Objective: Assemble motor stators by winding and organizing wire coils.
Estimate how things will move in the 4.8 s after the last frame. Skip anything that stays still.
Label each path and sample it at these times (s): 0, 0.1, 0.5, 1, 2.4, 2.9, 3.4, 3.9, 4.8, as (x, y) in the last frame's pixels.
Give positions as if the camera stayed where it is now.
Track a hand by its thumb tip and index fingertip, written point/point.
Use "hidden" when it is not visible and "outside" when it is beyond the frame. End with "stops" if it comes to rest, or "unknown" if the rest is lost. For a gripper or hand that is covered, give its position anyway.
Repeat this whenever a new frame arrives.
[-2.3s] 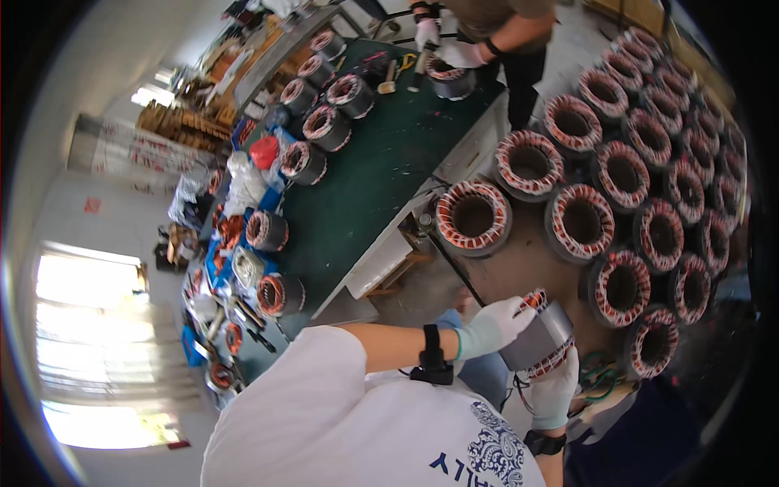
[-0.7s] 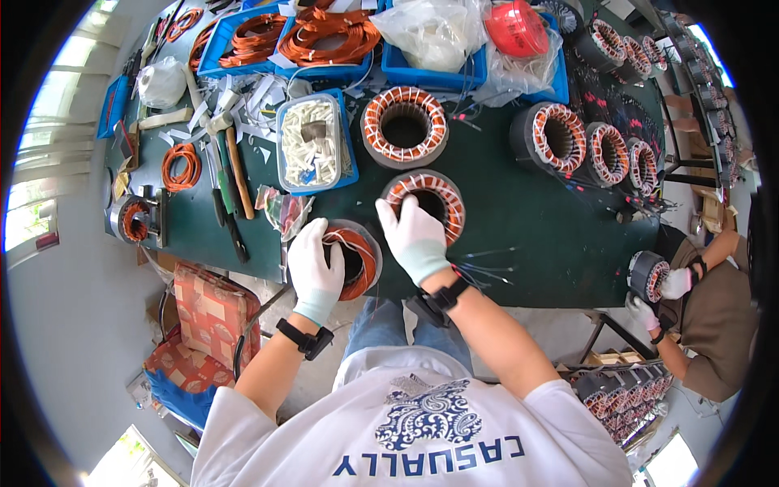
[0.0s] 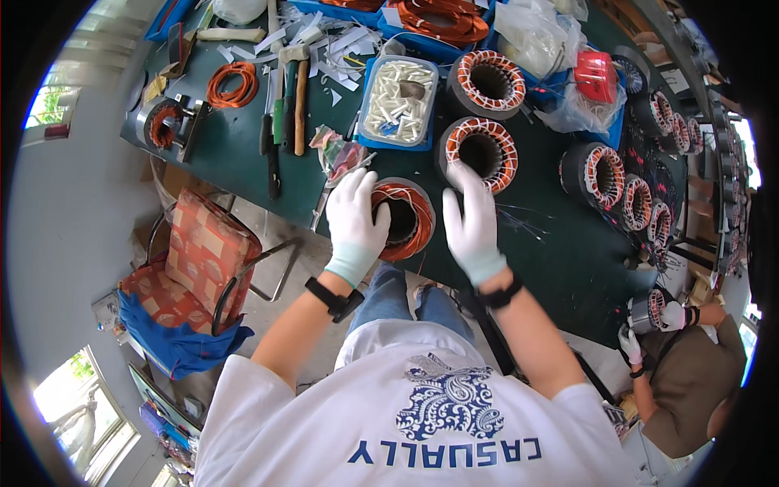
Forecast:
stator with unlaced copper coils: (398, 219) (398, 218) (396, 215) (362, 170) (502, 414) hidden hidden hidden hidden
stator with white-laced copper coils: (530, 414) (530, 414) (530, 414) (530, 414) (530, 414) (534, 417) (511, 433) (478, 444) (469, 462)
left hand: (381, 204)/(372, 173) (371, 212)/(355, 181) (380, 204)/(379, 177) (338, 159)/(332, 137) (517, 392)/(523, 388) (550, 408)/(556, 404) (499, 445)/(505, 449) (464, 461)/(473, 455) (460, 459)/(460, 466)
right hand: (447, 195)/(456, 168) (451, 245)/(459, 221) (441, 214)/(409, 208) (408, 171)/(388, 187) (476, 443)/(475, 428) (528, 438)/(539, 432) (479, 437)/(487, 434) (450, 453)/(453, 442) (432, 460)/(436, 451)

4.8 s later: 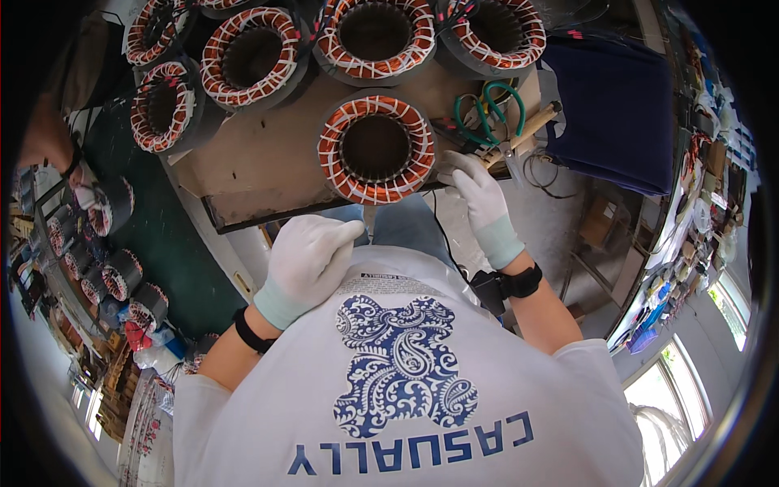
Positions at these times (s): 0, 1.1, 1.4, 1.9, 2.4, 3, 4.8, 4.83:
stator with white-laced copper coils: (376, 147) (374, 143) (310, 171) (286, 176) (295, 190) (289, 182) (313, 178) (313, 182)
left hand: (344, 241)/(358, 231) (410, 200)/(400, 160) (332, 207)/(321, 184) (260, 200)/(272, 193) (271, 224)/(279, 224) (254, 199)/(271, 199) (277, 210)/(287, 203) (276, 209)/(287, 203)
right hand: (456, 173)/(445, 156) (434, 142)/(426, 121) (396, 174)/(384, 152) (347, 192)/(353, 168) (332, 189)/(326, 187) (387, 120)/(373, 103) (367, 167)/(354, 179) (366, 166)/(354, 179)

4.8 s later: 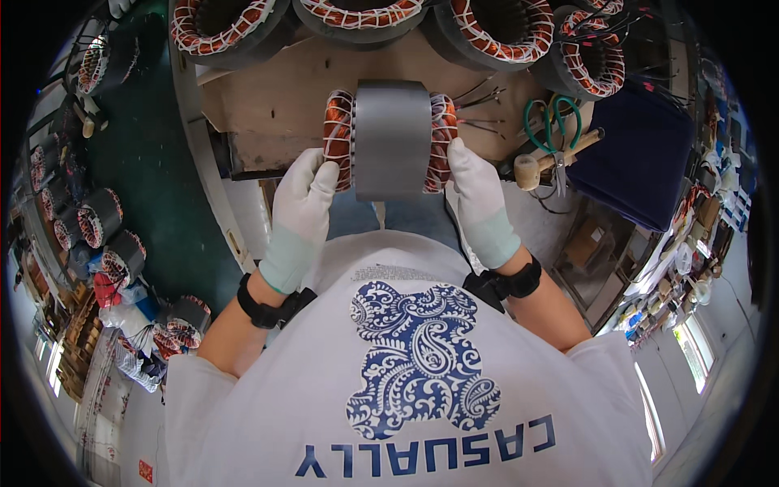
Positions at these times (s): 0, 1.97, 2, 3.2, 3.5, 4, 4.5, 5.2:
stator with white-laced copper coils: (391, 140) (371, 131) (370, 129) (401, 130) (405, 138) (406, 146) (402, 154) (401, 152)
green-handled scissors: (554, 136) (554, 136) (554, 136) (498, 119) (510, 146) (304, 256) (294, 249) (286, 240)
left hand: (334, 160)/(340, 157) (310, 138)/(325, 136) (310, 136)/(325, 134) (359, 132)/(372, 131) (369, 155)/(375, 153) (361, 187)/(359, 176) (354, 196)/(359, 184) (340, 178)/(350, 193)
right hand: (455, 139)/(421, 150) (525, 123)/(533, 115) (525, 126)/(531, 117) (486, 138)/(522, 111) (496, 154)/(519, 130) (389, 240)/(299, 220) (374, 241)/(289, 204) (366, 210)/(301, 215)

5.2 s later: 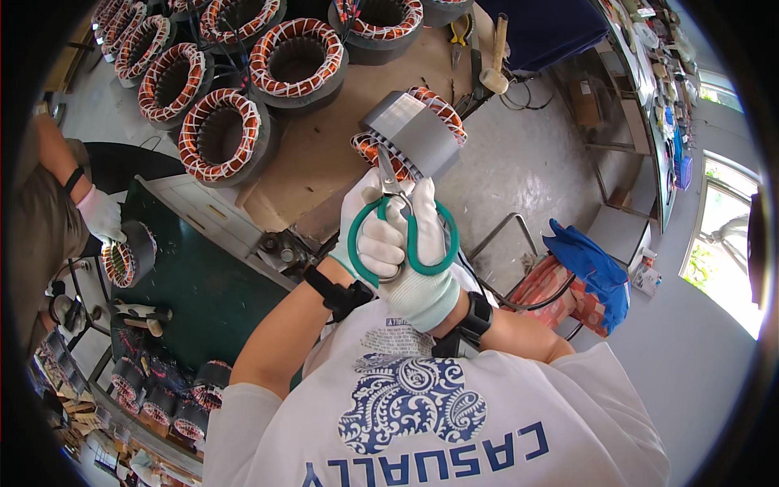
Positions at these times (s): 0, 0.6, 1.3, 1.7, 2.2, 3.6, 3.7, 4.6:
stator with white-laced copper coils: (411, 135) (414, 134) (394, 139) (392, 143) (386, 135) (389, 113) (401, 124) (400, 101)
green-handled scissors: (398, 212) (406, 205) (444, 81) (446, 69) stops
left hand: (391, 184)/(406, 188) (387, 179)/(405, 177) (384, 181)/(379, 179) (371, 179)/(368, 178) (360, 170)/(361, 169) (409, 162)/(385, 152) (415, 158)/(391, 153) (414, 156)/(387, 151)
right hand: (426, 172)/(392, 203) (423, 171)/(387, 195) (448, 87)/(439, 66) (452, 128)/(437, 128) (439, 121)/(424, 120) (444, 82)/(435, 95) (447, 80)/(431, 87) (475, 109)/(453, 104)

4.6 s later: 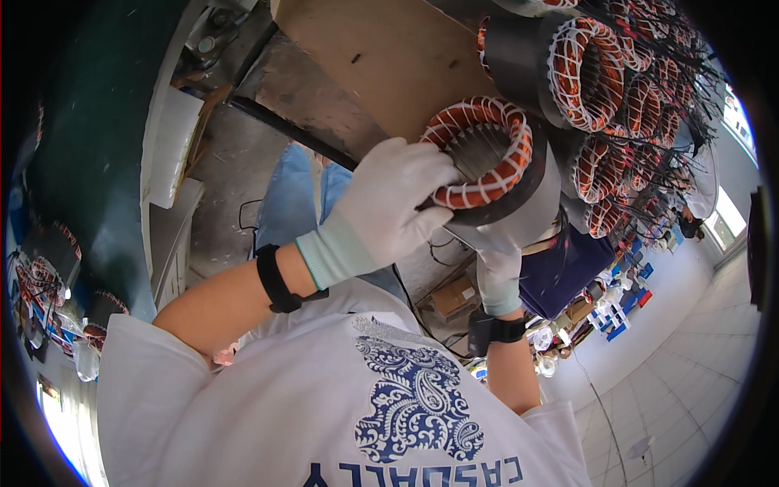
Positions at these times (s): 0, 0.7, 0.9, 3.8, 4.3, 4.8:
stator with white-laced copper coils: (492, 173) (481, 178) (490, 171) (426, 95) (433, 106) (423, 67)
left hand: (452, 223)/(450, 180) (457, 215)/(453, 184) (445, 212)/(447, 179) (391, 83)/(382, 89) (397, 93)/(383, 97) (367, 97)/(364, 61)
right hand: (476, 244)/(478, 221) (536, 241)/(517, 208) (522, 250)/(513, 211) unknown

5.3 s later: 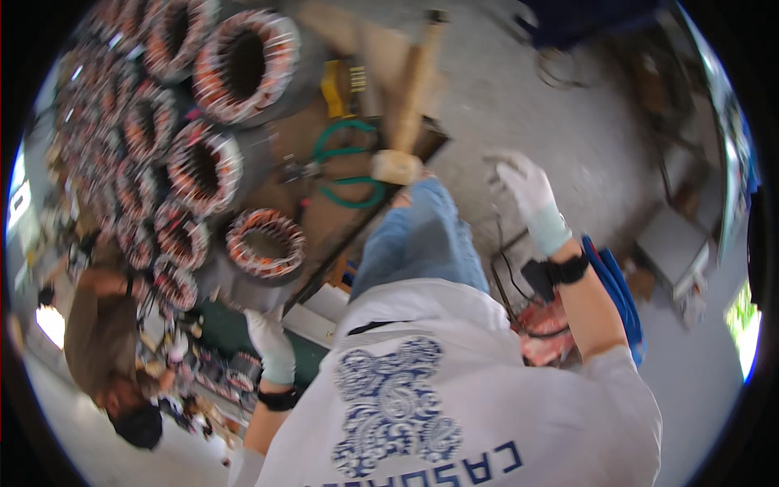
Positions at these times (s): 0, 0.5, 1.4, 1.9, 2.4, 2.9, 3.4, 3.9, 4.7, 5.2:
stator with white-laced copper coils: (258, 257) (275, 259) (269, 267) (266, 275) (287, 339) (318, 387) (339, 394) (356, 400) (315, 413) (315, 413)
left hand: (261, 306)/(254, 289) (283, 313)/(267, 301) (273, 303)/(263, 290) (260, 287)/(268, 273) (284, 330)/(291, 315) (338, 379)/(340, 371) (353, 387)/(355, 390) (365, 401)/(362, 402) (289, 347)/(274, 336) (235, 320)/(221, 311)
right hand: (496, 169)/(485, 159) (346, 278)/(323, 259) (320, 292)/(288, 259) (299, 261)/(302, 251) (287, 324)/(289, 314) (322, 386)/(320, 377) (319, 387)/(311, 376) (366, 391)/(362, 371) (328, 282)/(331, 265) (309, 243)/(321, 242)

